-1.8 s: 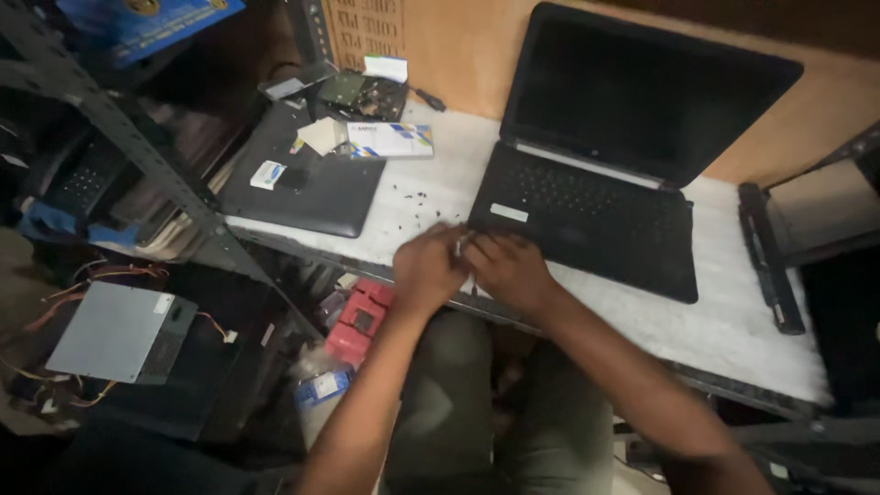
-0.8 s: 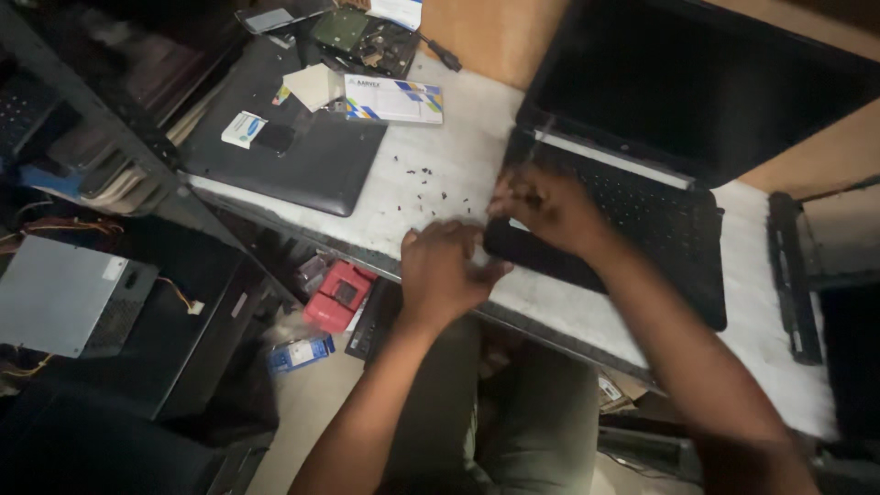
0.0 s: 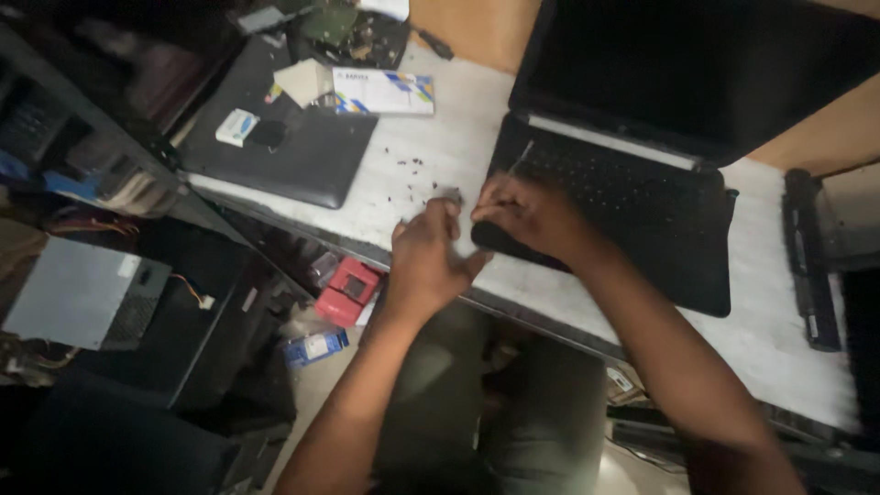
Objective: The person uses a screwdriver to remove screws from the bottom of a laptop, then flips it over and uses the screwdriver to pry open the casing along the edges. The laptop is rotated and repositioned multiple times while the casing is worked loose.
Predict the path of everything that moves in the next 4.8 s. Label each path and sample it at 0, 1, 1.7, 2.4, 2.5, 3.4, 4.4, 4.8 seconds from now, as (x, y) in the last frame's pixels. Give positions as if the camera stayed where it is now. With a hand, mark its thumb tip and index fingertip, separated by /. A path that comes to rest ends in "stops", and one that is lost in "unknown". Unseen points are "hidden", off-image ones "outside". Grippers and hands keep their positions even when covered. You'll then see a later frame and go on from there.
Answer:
thin metal pry tool: (506, 179) (519, 178) (550, 221) (532, 277) hidden hidden hidden hidden
left hand: (488, 258)/(455, 214) (484, 257)/(458, 224) (465, 276)/(455, 281) (461, 273)/(460, 259) (461, 273)/(459, 261) (462, 279)/(465, 251) stops
right hand: (479, 218)/(485, 209) (484, 213)/(496, 208) (511, 223)/(503, 213) (508, 294)/(497, 280) (508, 294)/(494, 280) (505, 276)/(495, 265) (500, 259)/(491, 254) (495, 254)/(485, 246)

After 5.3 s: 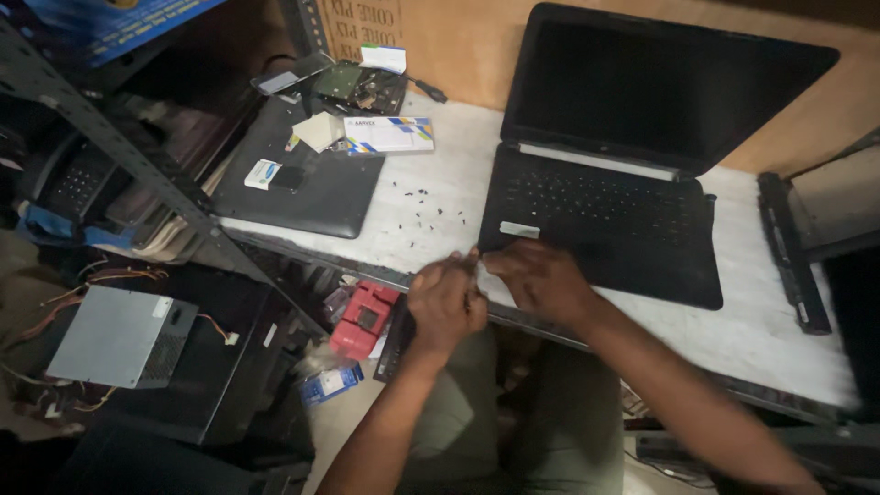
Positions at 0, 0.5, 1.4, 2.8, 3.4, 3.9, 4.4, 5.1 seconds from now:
thin metal pry tool: hidden hidden hidden (465, 301) (510, 176) (486, 202) (444, 187) (509, 186)
left hand: (473, 283)/(474, 264) (474, 286)/(472, 266) (476, 287)/(465, 272) (436, 277)/(475, 231) (477, 249)/(466, 232) (485, 254)/(478, 231) (485, 257)/(474, 239) (487, 256)/(477, 243)
right hand: (500, 274)/(491, 265) (496, 294)/(484, 270) (487, 301)/(479, 289) (491, 291)/(462, 271) (497, 208)/(493, 196) (484, 218)/(486, 209) (464, 212)/(454, 206) (490, 216)/(487, 222)

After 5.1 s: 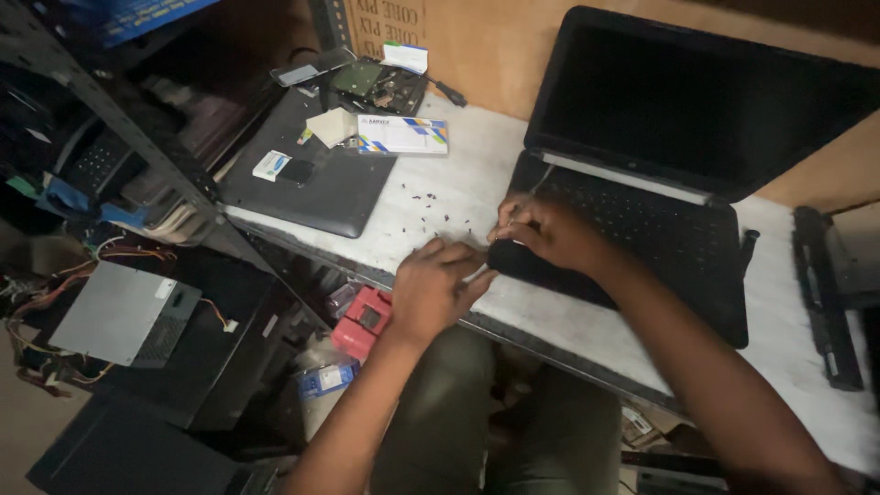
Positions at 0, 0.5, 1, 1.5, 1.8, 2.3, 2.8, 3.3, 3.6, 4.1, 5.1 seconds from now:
open black laptop: (643, 179) (643, 179) (643, 179) (643, 179) (651, 188) (638, 199) (573, 218) (589, 232) (586, 225) (605, 218) (598, 216)
thin metal pry tool: (524, 202) (479, 191) (495, 211) (652, 272) (772, 350) (748, 337) (734, 259) (820, 421) (773, 439) (797, 443) (789, 363)
left hand: (492, 274)/(483, 260) (496, 274)/(483, 262) (486, 268)/(477, 263) (483, 265)/(486, 259) (510, 199)/(499, 174) (540, 136)/(528, 136) (490, 260)/(486, 254) (502, 327)/(495, 330) (625, 415)/(694, 381) (685, 409)/(717, 365) (782, 375)/(740, 372)
right hand: (502, 232)/(498, 238) (486, 224)/(483, 221) (495, 240)/(501, 231) (606, 285)/(593, 279) (732, 359)/(706, 362) (718, 350)/(690, 355) (721, 251)/(700, 269) (809, 399)/(791, 384) (757, 421)/(750, 403) (787, 438)/(768, 431) (726, 380)/(757, 391)

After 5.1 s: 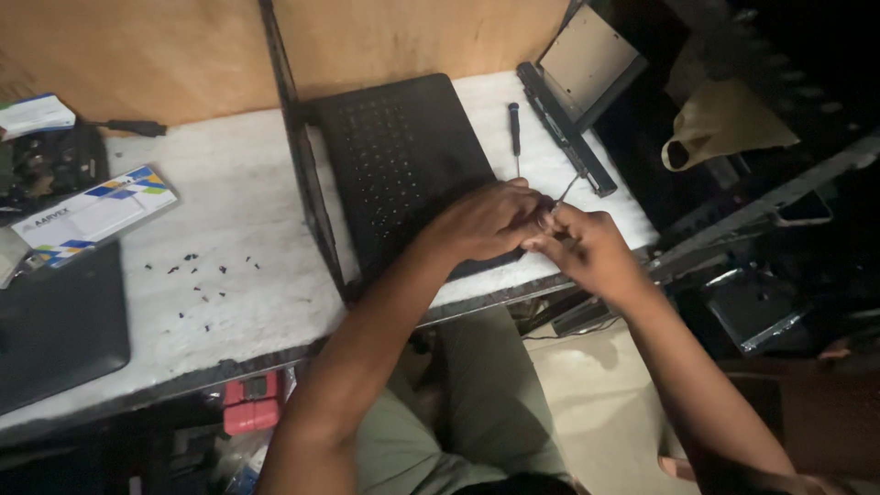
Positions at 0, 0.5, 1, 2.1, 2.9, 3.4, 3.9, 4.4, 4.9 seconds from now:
thin metal pry tool: (557, 203) (564, 202) (558, 207) (574, 258) (584, 242) (585, 254) (587, 249) (565, 255) (558, 253)
left hand: (554, 219)/(537, 229) (555, 223)/(552, 230) (554, 239)/(540, 231) (564, 232)/(530, 250) (554, 234)/(528, 250) (556, 232)/(515, 239) (560, 237)/(517, 243) (563, 223)/(519, 241) (557, 221)/(518, 244)
right hand: (530, 244)/(551, 238) (540, 235)/(553, 231) (540, 241)/(552, 235) (548, 256)/(558, 260) (549, 249)/(552, 247) (555, 256)/(562, 252) (551, 253)/(557, 251) (535, 265)/(541, 259) (521, 262)/(528, 254)

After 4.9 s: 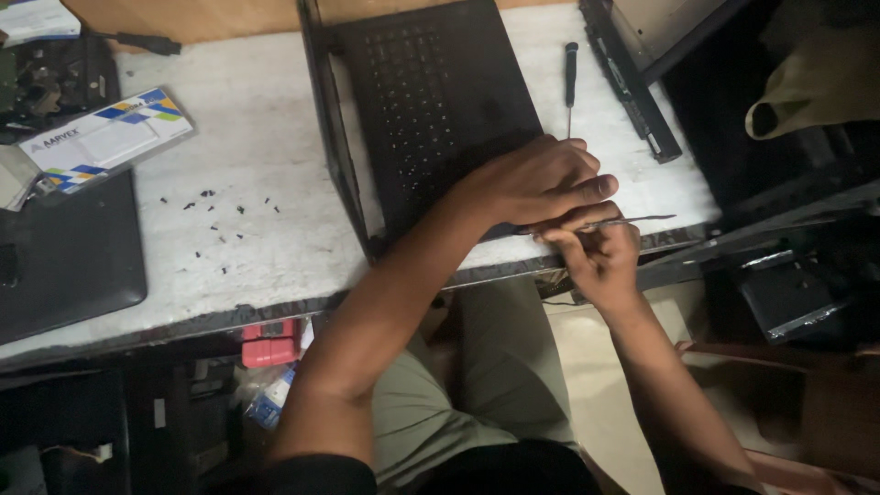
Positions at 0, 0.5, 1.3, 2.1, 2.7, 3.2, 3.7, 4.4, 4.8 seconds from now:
thin metal pry tool: (598, 224) (576, 215) (570, 240) (561, 198) (549, 208) (563, 201) (568, 226) (561, 212) (562, 209)
left hand: (608, 190)/(555, 210) (601, 177)/(558, 218) (605, 158)/(589, 183) (600, 154)/(583, 191) (602, 154)/(591, 170) (605, 162)/(581, 191) (608, 161)/(581, 191) (607, 157)/(584, 188) (613, 157)/(573, 193)
right hand: (556, 230)/(565, 222) (547, 220)/(560, 207) (535, 241)/(546, 239) (525, 213)/(535, 198) (522, 215)/(529, 197) (524, 221)/(536, 198) (528, 232)/(539, 225) (523, 224)/(534, 216) (519, 222)/(531, 208)

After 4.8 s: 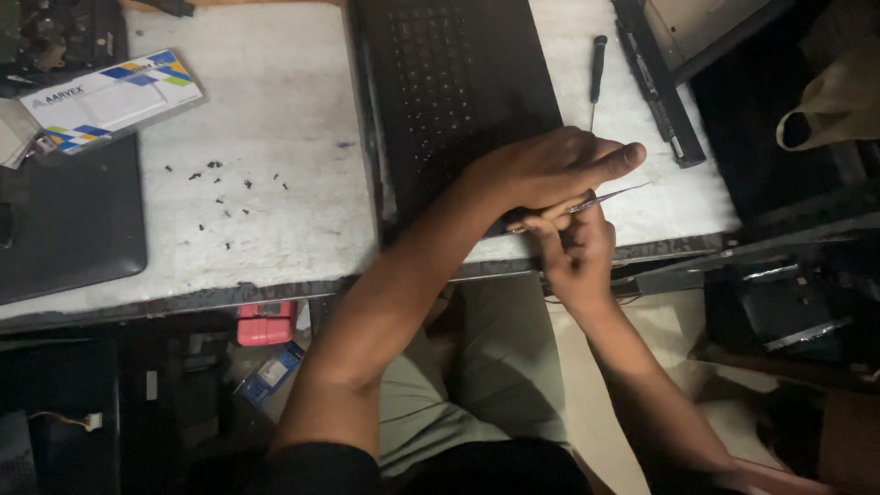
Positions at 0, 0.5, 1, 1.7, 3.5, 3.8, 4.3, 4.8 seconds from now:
thin metal pry tool: (580, 206) (570, 211) (553, 210) (584, 218) (544, 168) (531, 169) (555, 224) (539, 172)
left hand: (640, 156)/(592, 191) (641, 160)/(622, 167) (638, 159)/(619, 164) (633, 154)/(584, 193) (416, 260)/(416, 233) (388, 241)/(359, 201) (387, 231)/(363, 207) (385, 231)/(363, 210)
right hand: (535, 216)/(548, 203) (540, 216)/(554, 204) (538, 204)/(546, 189) (545, 224)/(561, 220) (513, 204)/(525, 191) (498, 201)/(512, 181) (520, 224)/(535, 222) (503, 209)/(514, 196)

